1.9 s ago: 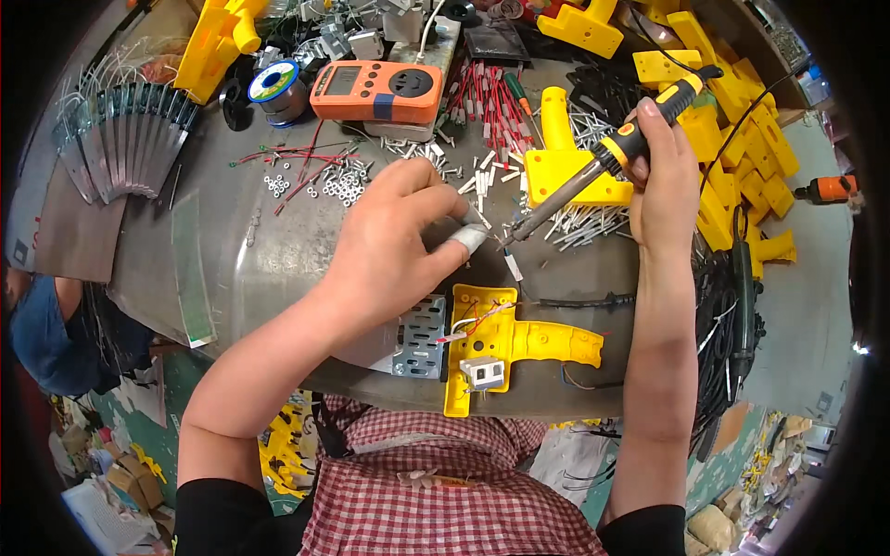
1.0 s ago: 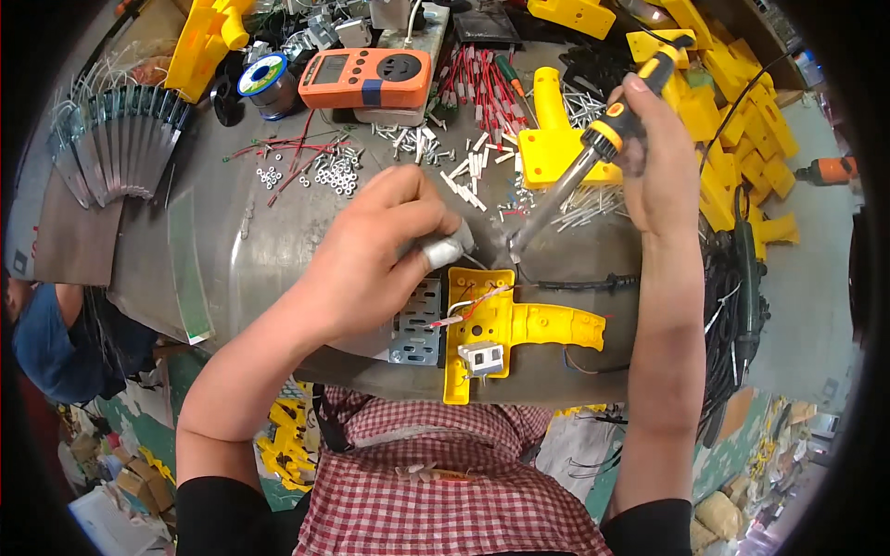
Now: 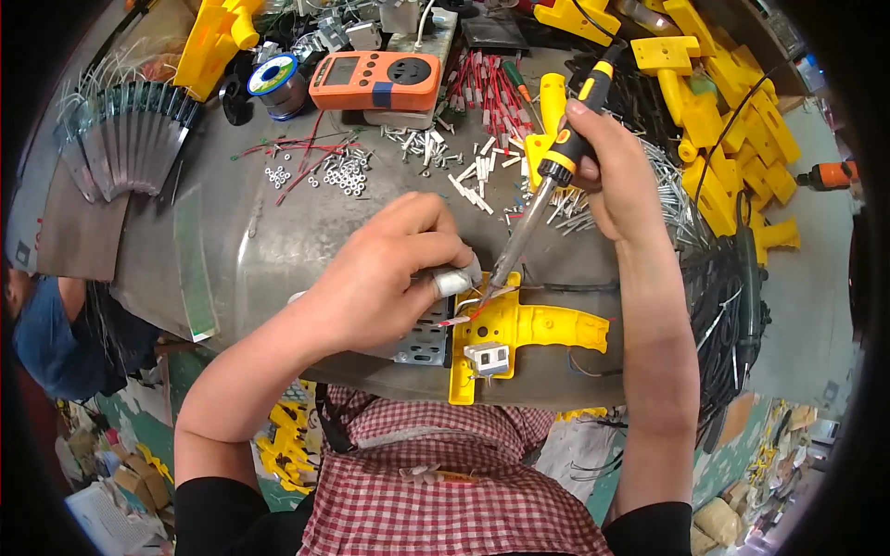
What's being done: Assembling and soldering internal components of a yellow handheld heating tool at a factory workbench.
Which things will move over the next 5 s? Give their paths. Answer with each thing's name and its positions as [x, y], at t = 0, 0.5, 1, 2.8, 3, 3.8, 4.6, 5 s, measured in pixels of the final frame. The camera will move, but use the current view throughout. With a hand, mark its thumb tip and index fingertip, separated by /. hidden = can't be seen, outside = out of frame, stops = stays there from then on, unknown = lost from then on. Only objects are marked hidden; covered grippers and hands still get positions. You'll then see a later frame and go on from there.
yellow and black soldering iron: [560, 158] [584, 150] [524, 170] [618, 184] [633, 196] [603, 262] [590, 259] [590, 259]
strand of solder wire: [477, 289] [412, 296] [424, 315] hidden hidden [460, 356] [342, 270] [330, 261]
left hand: [452, 286]/[463, 268] [380, 288]/[385, 271] [383, 308]/[391, 294] unknown
right hand: [574, 106]/[566, 132] [595, 101]/[587, 130] [533, 106]/[521, 137] [651, 144]/[631, 151] [663, 159]/[641, 165] [633, 229]/[613, 239] [619, 222]/[601, 246] unknown

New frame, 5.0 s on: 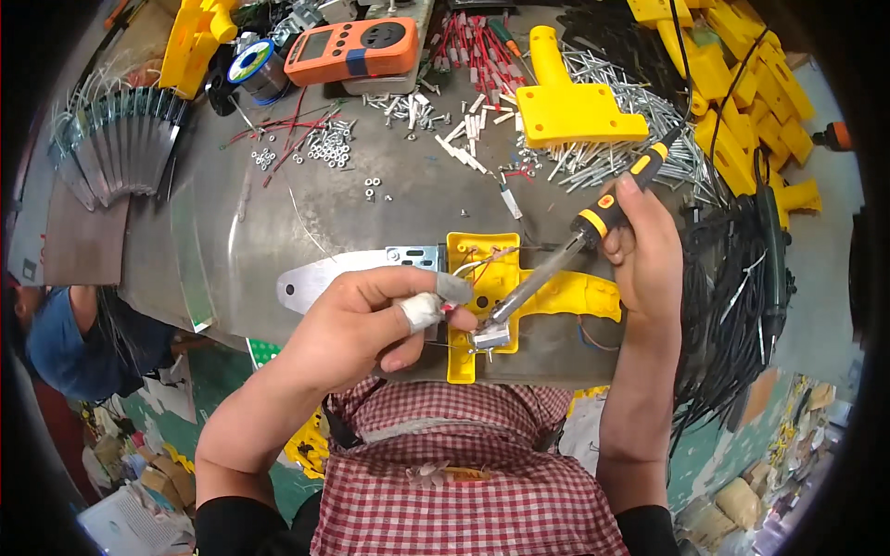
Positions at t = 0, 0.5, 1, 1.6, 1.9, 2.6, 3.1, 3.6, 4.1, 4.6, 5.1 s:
yellow and black soldering iron: [598, 216] [597, 216] [600, 218] [625, 218] [620, 217] [615, 219] [606, 214] stops
strand of solder wire: [306, 229] [306, 229] [306, 229] [306, 229] [306, 229] [306, 229] [306, 229] [306, 229] [306, 229] [323, 248] [344, 239]
left hand: [428, 306]/[454, 289] [453, 312]/[456, 290] [458, 319]/[464, 295] [457, 321]/[460, 297] [460, 322]/[463, 294] [453, 322]/[458, 296] [456, 321]/[460, 296] [458, 322]/[460, 296] [405, 341]/[405, 311] [394, 350]/[406, 328] [425, 333]/[439, 314]

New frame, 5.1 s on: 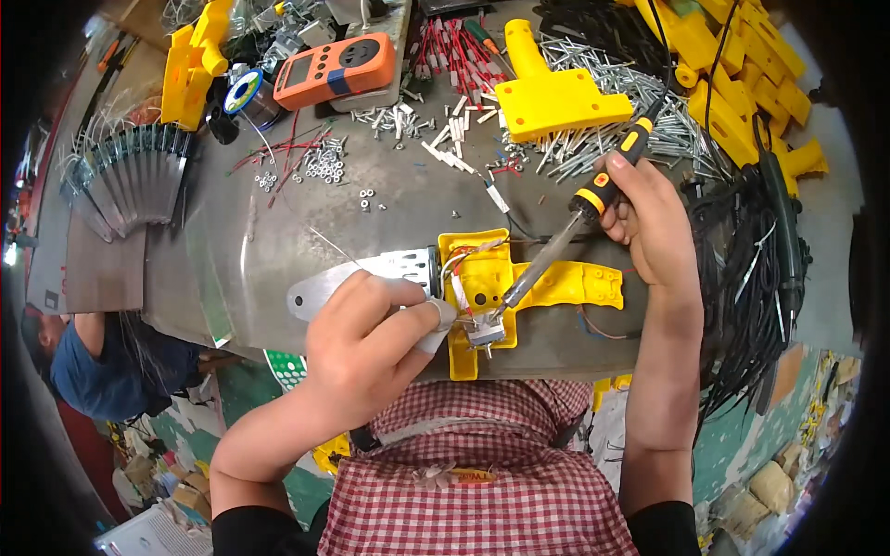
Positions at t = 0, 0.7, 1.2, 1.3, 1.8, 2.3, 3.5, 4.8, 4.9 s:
yellow and black soldering iron: [595, 195] [595, 198] [591, 199] [589, 200] [587, 204] [596, 199] hidden outside outside
strand of solder wire: [338, 250] [341, 246] [301, 237] [293, 255] stops
black power cord: [542, 239] [542, 239] [542, 239] [542, 239] [561, 241] [579, 243] [548, 256] [636, 231] [636, 231]
left hand: [424, 333]/[432, 314] [437, 333]/[439, 319] [387, 301]/[398, 282] [390, 270]/[405, 234] [486, 228]/[501, 212] [454, 308]/[478, 277] [474, 316]/[492, 289] [466, 321]/[484, 289] [466, 320]/[486, 288]
right hand: [615, 153]/[602, 177] [615, 154]/[602, 183] [605, 157]/[598, 184] [603, 158]/[597, 182] [600, 165]/[594, 188] [612, 157]/[604, 182] unknown

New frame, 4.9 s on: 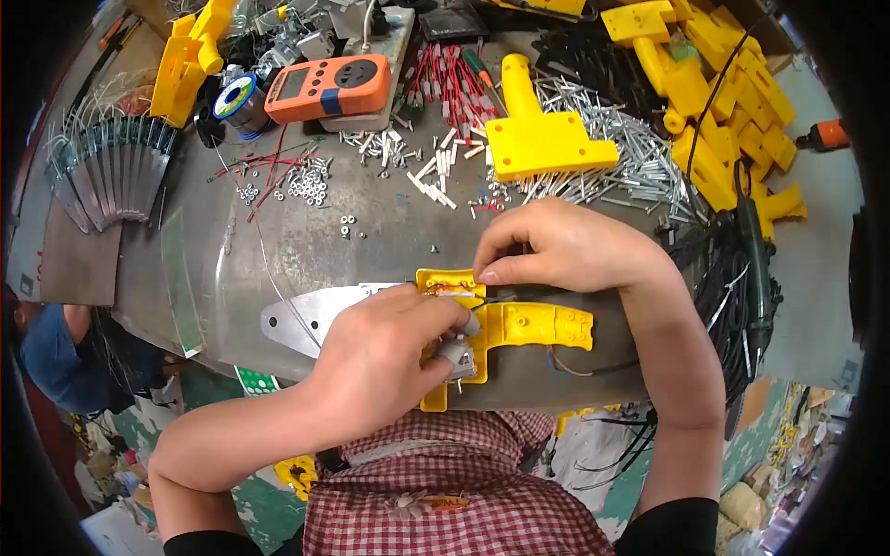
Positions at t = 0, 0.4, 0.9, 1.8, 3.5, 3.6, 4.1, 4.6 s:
left hand: [440, 354]/[461, 325] [434, 355]/[457, 325] [440, 360]/[454, 327] [441, 358]/[458, 328] [440, 307]/[439, 281] [436, 305]/[436, 279] [441, 317]/[438, 284] [403, 337]/[434, 315]
right hand: [487, 280]/[485, 269] [474, 302]/[470, 287] [463, 299]/[466, 292] [463, 272]/[468, 270] [471, 296]/[476, 286] [470, 297]/[476, 286] [472, 299]/[471, 285] [501, 338]/[512, 298]

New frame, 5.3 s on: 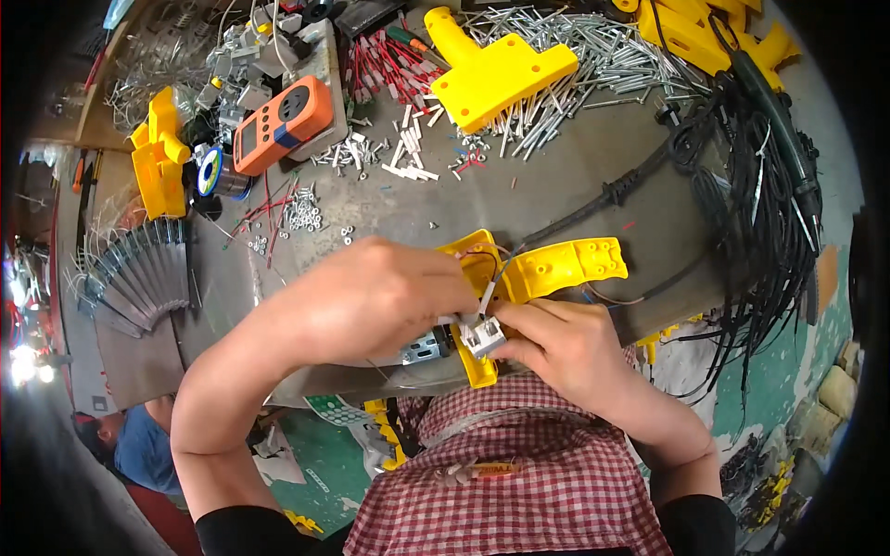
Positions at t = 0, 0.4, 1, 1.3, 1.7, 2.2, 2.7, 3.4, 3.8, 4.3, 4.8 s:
white and metal thermostat switch: [481, 336] [481, 338] [480, 336] [477, 336] [475, 336] [478, 336] [483, 333] [490, 329] [491, 329] [492, 345] [497, 345]
black power cord: [616, 190] [616, 190] [616, 190] [616, 190] [616, 190] [616, 190] [616, 190] [604, 193] [536, 231] stops
left hand: [414, 316]/[451, 308] [428, 329]/[458, 311] [449, 354]/[458, 304] [455, 304]/[477, 283] [445, 320]/[457, 300] [464, 330]/[473, 311] [473, 328]/[477, 295] [477, 371]/[478, 358] [483, 368]/[477, 348] [468, 349]/[479, 290] [471, 359]/[469, 305]
right hand: [500, 353]/[499, 315] [497, 356]/[502, 322] [494, 352]/[505, 320] [491, 354]/[502, 320] [489, 354]/[500, 320] [493, 353]/[515, 328] [494, 349]/[510, 323] [621, 191]/[606, 167] [562, 304]/[554, 263] [509, 363]/[528, 324] [505, 376]/[525, 315]

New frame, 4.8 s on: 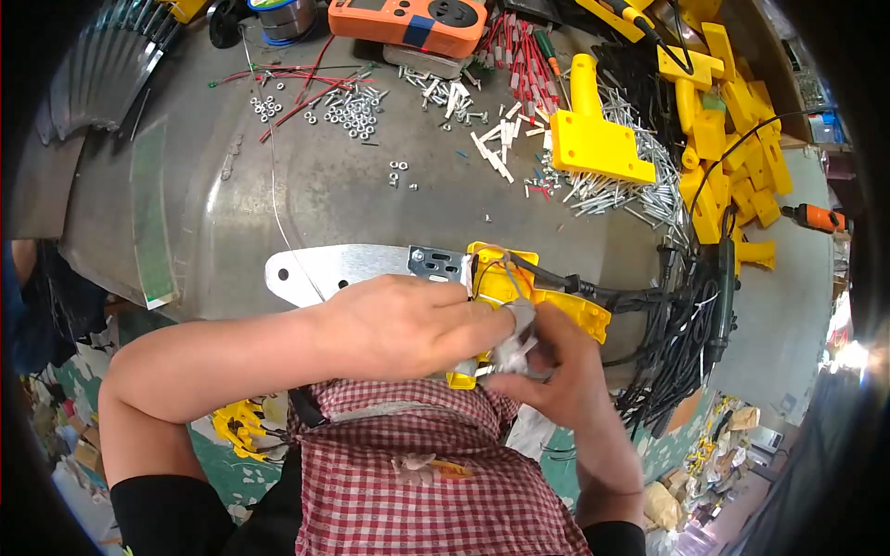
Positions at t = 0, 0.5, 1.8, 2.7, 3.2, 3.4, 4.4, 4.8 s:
metal heating plate with perforated bracket: [362, 267] [362, 267] [362, 267] [362, 267] [362, 267] [362, 267] [339, 272] [335, 271]
white and metal thermostat switch: [512, 356] [498, 352] [496, 360] [488, 333] [480, 338] [480, 340] [505, 324] [508, 316]
left hand: [459, 357]/[503, 311] [449, 362]/[506, 313] [454, 380]/[512, 301] [464, 357]/[483, 325] [449, 359]/[462, 337] [445, 358]/[461, 339] [424, 347]/[472, 251] [426, 344]/[463, 254]
right hand: [484, 383]/[513, 335] [492, 392]/[506, 312] [473, 383]/[494, 349] [507, 230]/[496, 207] [511, 263]/[507, 246] [525, 275]/[521, 265] [504, 351]/[501, 316] [517, 343]/[501, 310]

